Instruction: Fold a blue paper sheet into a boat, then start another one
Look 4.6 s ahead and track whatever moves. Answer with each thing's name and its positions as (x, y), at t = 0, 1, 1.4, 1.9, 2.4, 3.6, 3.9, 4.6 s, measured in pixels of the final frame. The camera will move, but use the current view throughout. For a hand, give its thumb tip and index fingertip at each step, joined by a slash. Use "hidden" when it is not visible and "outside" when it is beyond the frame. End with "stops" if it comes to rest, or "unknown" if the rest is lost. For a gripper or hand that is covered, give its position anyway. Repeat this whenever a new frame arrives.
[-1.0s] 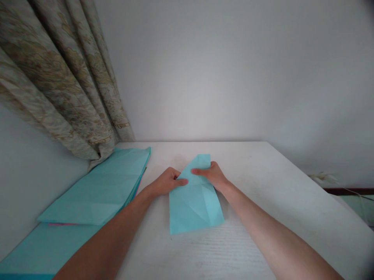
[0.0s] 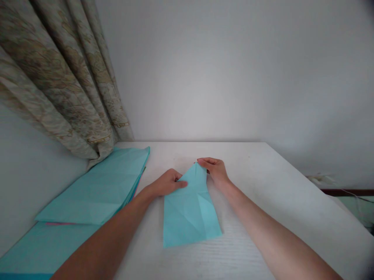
light blue folded paper sheet: (192, 204) (182, 157) (182, 157) (179, 155) (180, 153) (180, 155) (182, 160) (184, 160)
left hand: (189, 184)/(182, 192) (176, 159)/(177, 158) (181, 163)/(180, 159) (179, 163)/(176, 157) (179, 162)/(176, 154) (179, 163)/(177, 160) (181, 165)/(181, 162) (185, 171)/(184, 163)
right hand: (197, 161)/(197, 161) (197, 166)/(197, 168) (196, 167)/(194, 164) (201, 158)/(202, 165) (192, 173)/(193, 173) (198, 166)/(202, 146) (199, 169)/(191, 165) (198, 171)/(193, 169)

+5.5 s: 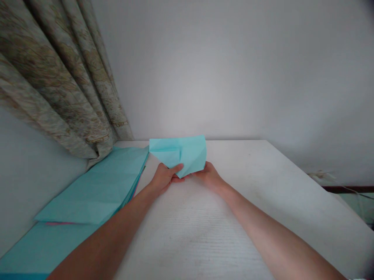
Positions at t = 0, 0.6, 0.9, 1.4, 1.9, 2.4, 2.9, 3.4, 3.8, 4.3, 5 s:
light blue folded paper sheet: (181, 154) (184, 155) (185, 156) (187, 160) (187, 160) (185, 159) (179, 154) (177, 154) (177, 152) (183, 151) (179, 152)
left hand: (184, 165)/(183, 161) (187, 167)/(188, 164) (185, 165)/(190, 168) (191, 175)/(191, 172) (187, 168)/(185, 162) (186, 165)/(183, 161) (182, 161)/(180, 158) (178, 158)/(178, 158) (185, 163)/(183, 163) (188, 169)/(181, 177) (188, 169)/(182, 177)
right hand: (189, 172)/(188, 167) (190, 170)/(188, 171) (189, 171)/(189, 173) (193, 166)/(193, 163) (191, 166)/(192, 156) (192, 165)/(190, 163) (185, 171)/(187, 175) (181, 175)/(182, 182) (183, 173)/(185, 179) (183, 176)/(189, 180) (188, 171)/(192, 177)

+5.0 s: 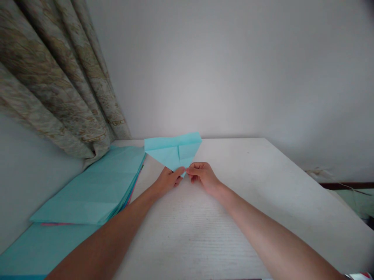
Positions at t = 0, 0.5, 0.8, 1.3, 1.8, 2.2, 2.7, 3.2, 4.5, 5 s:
left hand: (186, 168)/(180, 175) (186, 166)/(187, 168) (185, 165)/(184, 165) (182, 163)/(177, 174) (182, 162)/(177, 170) (182, 162)/(177, 171) (183, 162)/(180, 170) (182, 163)/(177, 169) (185, 167)/(184, 169) (185, 166)/(183, 168)
right hand: (186, 170)/(190, 175) (188, 166)/(192, 172) (193, 161)/(195, 167) (199, 156)/(200, 162) (204, 153)/(204, 157) (201, 154)/(202, 160) (193, 160)/(197, 169) (186, 167)/(191, 176) (190, 167)/(194, 172) (202, 155)/(205, 161)

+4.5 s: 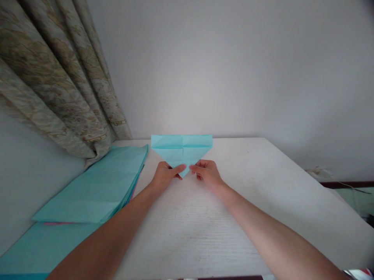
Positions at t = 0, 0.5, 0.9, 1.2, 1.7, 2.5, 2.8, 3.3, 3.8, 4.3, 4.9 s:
light blue folded paper sheet: (183, 151) (183, 153) (179, 152) (185, 155) (184, 154) (193, 157) (192, 158) (194, 156) (194, 155) (191, 155) (190, 155)
left hand: (186, 166)/(185, 168) (186, 165)/(183, 167) (184, 163)/(182, 163) (187, 165)/(188, 167) (186, 165)/(187, 167) (176, 156)/(177, 158) (167, 150)/(169, 151) (175, 154)/(177, 158) (185, 164)/(186, 168) (190, 172)/(191, 165) (193, 174)/(193, 168)
right hand: (191, 166)/(195, 171) (203, 154)/(206, 160) (206, 152)/(206, 156) (190, 163)/(194, 167) (197, 157)/(202, 162) (192, 162)/(196, 153) (191, 163)/(196, 152) (193, 162)/(196, 154) (193, 161)/(195, 157) (192, 162)/(193, 160) (191, 162)/(192, 162)

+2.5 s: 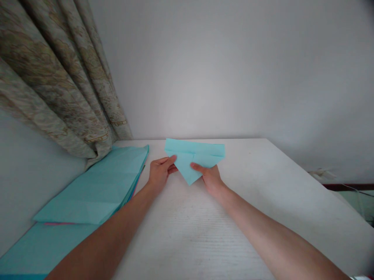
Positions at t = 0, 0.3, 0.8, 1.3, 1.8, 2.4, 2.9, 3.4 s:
light blue folded paper sheet: (193, 158) (192, 159) (194, 157) (195, 156) (192, 156) (191, 156) (184, 151) (188, 147)
left hand: (177, 157)/(178, 159) (168, 151)/(169, 152) (176, 155)/(178, 159) (186, 165)/(187, 169) (191, 173)/(191, 166) (193, 175)/(194, 169) (194, 170)/(194, 170) (189, 166)/(185, 172)
right hand: (193, 163)/(197, 154) (192, 164)/(196, 153) (193, 163)/(197, 155) (194, 162)/(196, 158) (193, 163)/(194, 161) (192, 163)/(193, 163) (189, 164)/(192, 172) (189, 164)/(193, 172)

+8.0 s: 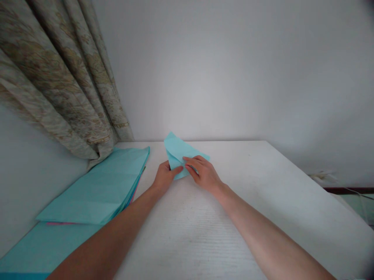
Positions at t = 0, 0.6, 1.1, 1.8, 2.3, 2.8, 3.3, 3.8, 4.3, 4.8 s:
light blue folded paper sheet: (183, 157) (189, 178) (189, 187) (187, 202) (187, 202) (188, 199) (189, 189) (187, 175) (186, 172) (178, 158)
left hand: (183, 166)/(184, 162) (184, 175)/(185, 173) (185, 177)/(185, 178) (187, 174)/(186, 183) (186, 174)/(181, 184) (185, 170)/(183, 178) (185, 179)/(186, 178) (183, 170)/(182, 169) (182, 171)/(182, 170) (175, 160)/(173, 158)
right hand: (188, 167)/(182, 165) (191, 166)/(187, 161) (187, 172)/(188, 171) (190, 165)/(193, 170) (191, 164)/(190, 166) (189, 166)/(190, 171) (188, 168)/(189, 171) (187, 170)/(187, 172) (187, 170)/(187, 174) (192, 171)/(192, 172)

